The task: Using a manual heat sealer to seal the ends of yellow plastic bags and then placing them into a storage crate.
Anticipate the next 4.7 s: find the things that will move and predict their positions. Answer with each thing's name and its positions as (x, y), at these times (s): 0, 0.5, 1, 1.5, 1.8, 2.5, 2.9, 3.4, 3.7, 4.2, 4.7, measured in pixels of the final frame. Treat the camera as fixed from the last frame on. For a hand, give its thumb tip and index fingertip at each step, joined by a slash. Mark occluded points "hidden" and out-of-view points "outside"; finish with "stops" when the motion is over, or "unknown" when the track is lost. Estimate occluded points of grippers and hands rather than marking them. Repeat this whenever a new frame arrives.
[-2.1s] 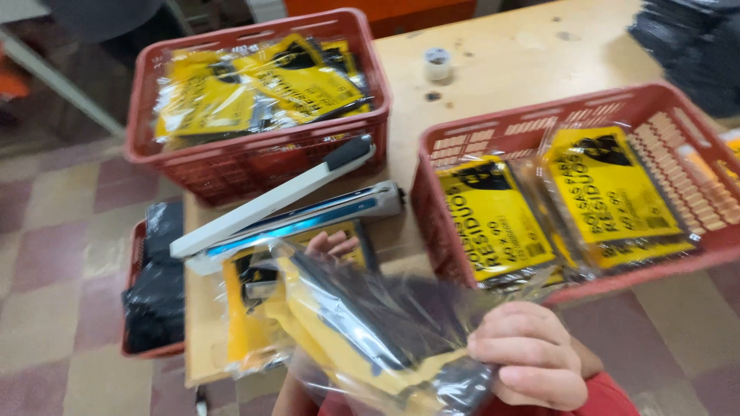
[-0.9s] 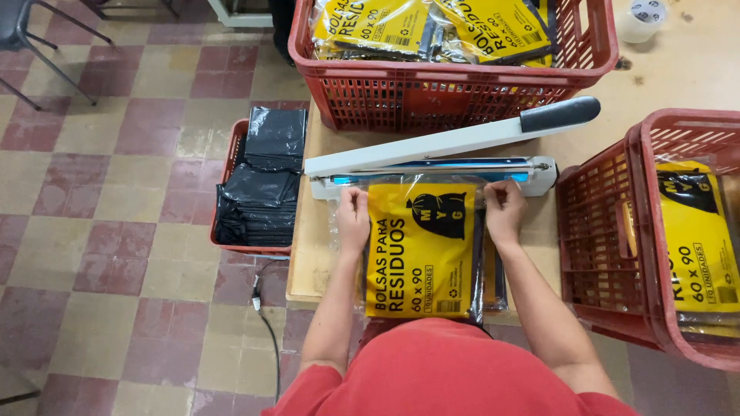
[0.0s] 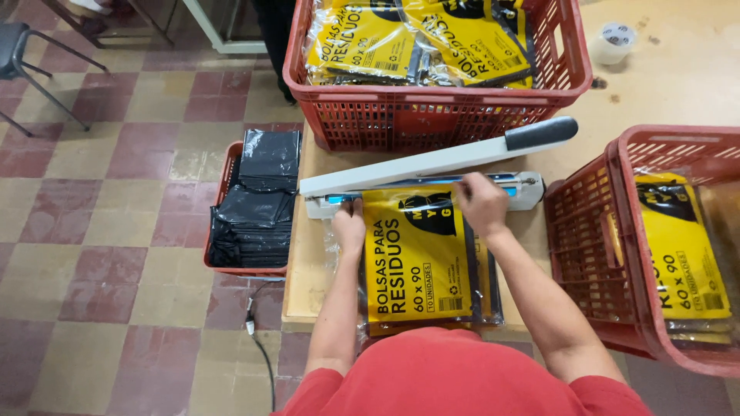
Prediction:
yellow pack of 60x90 trash bags: (416, 252) (415, 253) (417, 260) (418, 258) (419, 255) (423, 247) (416, 258) (382, 123) (378, 64) stops
yellow pack of 60x90 trash bags: (473, 267) (473, 267) (473, 267) (473, 267) (473, 267) (473, 267) (473, 267) (473, 267) (473, 267) (410, 263) (415, 257)
white heat sealer lever with black grip: (439, 158) (426, 174) (425, 178) (423, 178) (422, 176) (435, 154) stops
left hand: (361, 199)/(363, 204) (363, 201)/(364, 211) (382, 221)/(374, 232) (395, 226)/(379, 237) (397, 226)/(377, 234) (380, 226)/(376, 225) (383, 240)/(394, 244) (276, 255)/(283, 213) (338, 245)/(331, 232) (360, 219)/(360, 224) (357, 206)/(359, 210)
right hand: (456, 179)/(464, 181) (425, 155)/(442, 163) (421, 165)/(441, 166) (418, 166)/(438, 162) (418, 167)/(438, 165) (456, 167)/(456, 165) (463, 257)/(465, 230) (444, 146)/(449, 132) (509, 63)/(518, 59) (456, 201)/(461, 200) (464, 189)/(473, 191)

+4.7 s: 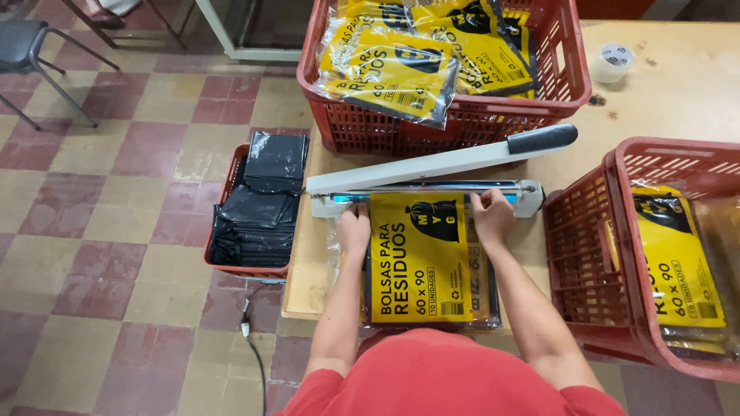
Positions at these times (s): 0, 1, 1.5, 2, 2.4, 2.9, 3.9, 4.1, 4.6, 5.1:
yellow pack of 60x90 trash bags: (419, 257) (418, 259) (411, 260) (416, 259) (423, 256) (415, 265) (404, 270) (405, 266) (411, 257) (506, 66)
white heat sealer lever with black grip: (442, 161) (423, 183) (417, 183) (424, 182) (442, 155) (446, 166) stops
left hand: (364, 206)/(365, 211) (375, 219)/(370, 229) (386, 227)/(374, 234) (390, 229)/(374, 231) (383, 239)/(382, 239) (372, 252)/(375, 251) (357, 221)/(357, 224) (354, 217)/(360, 221) (357, 217)/(357, 219) (369, 82)/(361, 55)
right hand: (469, 194)/(477, 197) (428, 160)/(439, 175) (427, 162)/(442, 174) (427, 165)/(440, 172) (414, 182)/(416, 170) (407, 207)/(413, 216) (454, 220)/(453, 224) (457, 216)/(454, 218) (444, 264)/(445, 255) (534, 76)/(524, 83)

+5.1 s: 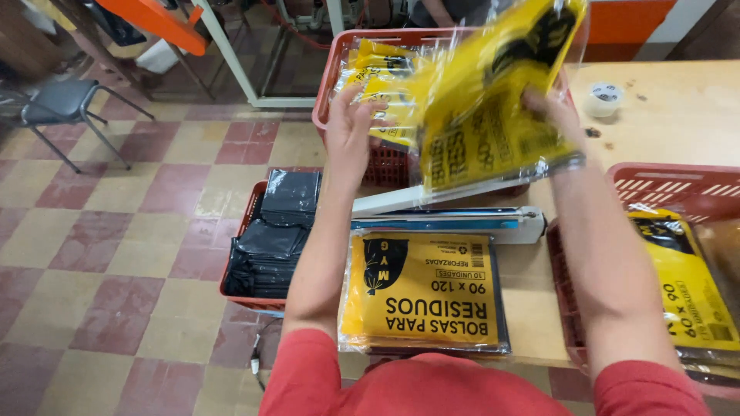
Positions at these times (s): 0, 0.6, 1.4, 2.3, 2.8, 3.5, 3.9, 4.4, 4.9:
yellow pack of 60x90 trash bags: (387, 112) (397, 102) (407, 89) stops
yellow pack of 60x90 trash bags: (682, 280) (682, 280) (657, 283) (665, 272) (594, 276) (464, 284) (425, 293) (425, 288) (424, 283)
left hand: (371, 115)/(365, 94) (397, 119)/(397, 116) (434, 131)/(429, 108) (559, 307)/(558, 305) (555, 318)/(548, 294) (401, 275)/(405, 265) (383, 243)/(386, 248) (373, 234)/(376, 243) (370, 232)/(374, 237)
right hand: (512, 105)/(505, 111) (689, 229)/(682, 215) (708, 283)/(724, 272) (686, 231)/(698, 220) unknown

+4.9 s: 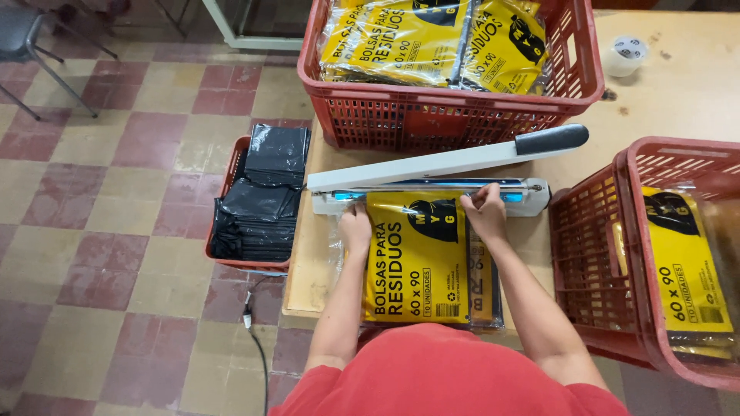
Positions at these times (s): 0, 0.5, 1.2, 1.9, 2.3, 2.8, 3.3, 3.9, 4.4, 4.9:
yellow pack of 60x90 trash bags: (416, 257) (419, 250) (414, 262) (402, 272) (405, 274) (413, 261) (423, 250) (418, 256) (419, 247) (367, 7)
white heat sealer lever with black grip: (449, 161) (449, 161) (433, 182) (422, 184) (425, 185) (431, 183) (452, 159) (450, 172) stops
left hand: (361, 205)/(365, 208) (363, 203)/(367, 207) (366, 203)/(369, 212) (389, 215)/(382, 228) (392, 217)/(384, 224) (402, 227)/(385, 227) (400, 227)/(394, 232) (378, 252)/(381, 257) (415, 273)/(413, 268) outside
right hand: (464, 198)/(479, 196) (467, 192)/(470, 186) (433, 164)/(444, 171) (441, 167)/(447, 174) (442, 167)/(446, 175) (440, 166)/(443, 173) (432, 156)/(431, 153) (441, 209)/(439, 219) (482, 291)/(488, 283) (719, 359)/(726, 357)

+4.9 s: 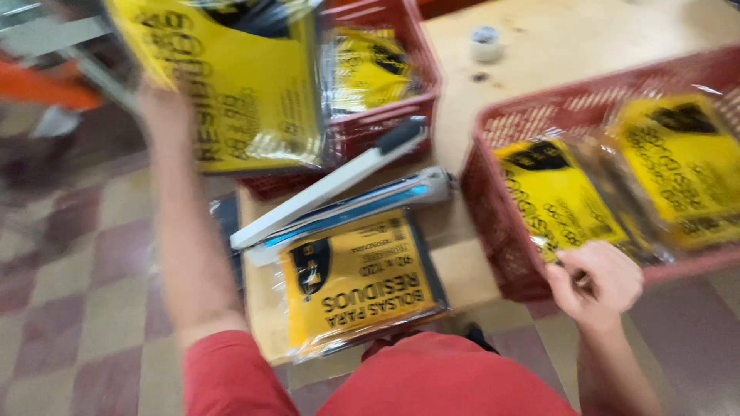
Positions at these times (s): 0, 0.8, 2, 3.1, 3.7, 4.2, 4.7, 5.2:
yellow pack of 60x90 trash bags: (237, 75) (267, 104) stops
yellow pack of 60x90 trash bags: (682, 156) (701, 165) (504, 239) (364, 271) stops
white heat sealer lever with black grip: (330, 185) (330, 185) (330, 185) (330, 185) (330, 186) (326, 202) (321, 199) (316, 200)
left hand: (180, 68)/(171, 74) (645, 239)/(644, 233) (466, 275)/(464, 270) (289, 244)/(295, 246) (282, 243)/(290, 245) (296, 245)/(303, 252) (313, 249)/(308, 258) (313, 252)/(307, 260)
right hand: (553, 262)/(560, 259) (623, 202)/(643, 187) (550, 239)/(553, 192) (386, 203)/(390, 202) (320, 174)/(338, 171) (326, 187)/(351, 189) (330, 187)/(352, 188) (333, 188)/(354, 189)

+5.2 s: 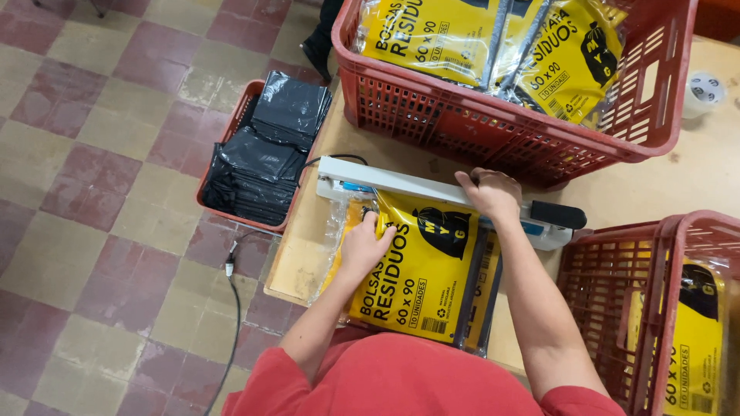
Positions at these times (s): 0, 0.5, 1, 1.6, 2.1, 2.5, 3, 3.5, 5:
yellow pack of 60x90 trash bags: (414, 266) (415, 264) (417, 258) (444, 184) (478, 38) stops
yellow pack of 60x90 trash bags: (696, 341) (696, 341) (696, 341) (696, 341) (696, 341) (658, 336) (653, 324) (655, 325) outside
white heat sealer lever with black grip: (451, 193) (451, 204) (672, 297) stops
left hand: (397, 229)/(382, 228) (396, 253)/(376, 252) (388, 255)/(384, 262) (442, 218)/(433, 193) (661, 263)/(713, 237) outside outside outside outside/(566, 327)
right hand: (457, 175)/(471, 183) (458, 174)/(471, 183) (469, 259)/(490, 250) (494, 323)/(517, 299) outside (726, 336)/outside (714, 317)/(719, 317) (724, 320)/(719, 313) unknown

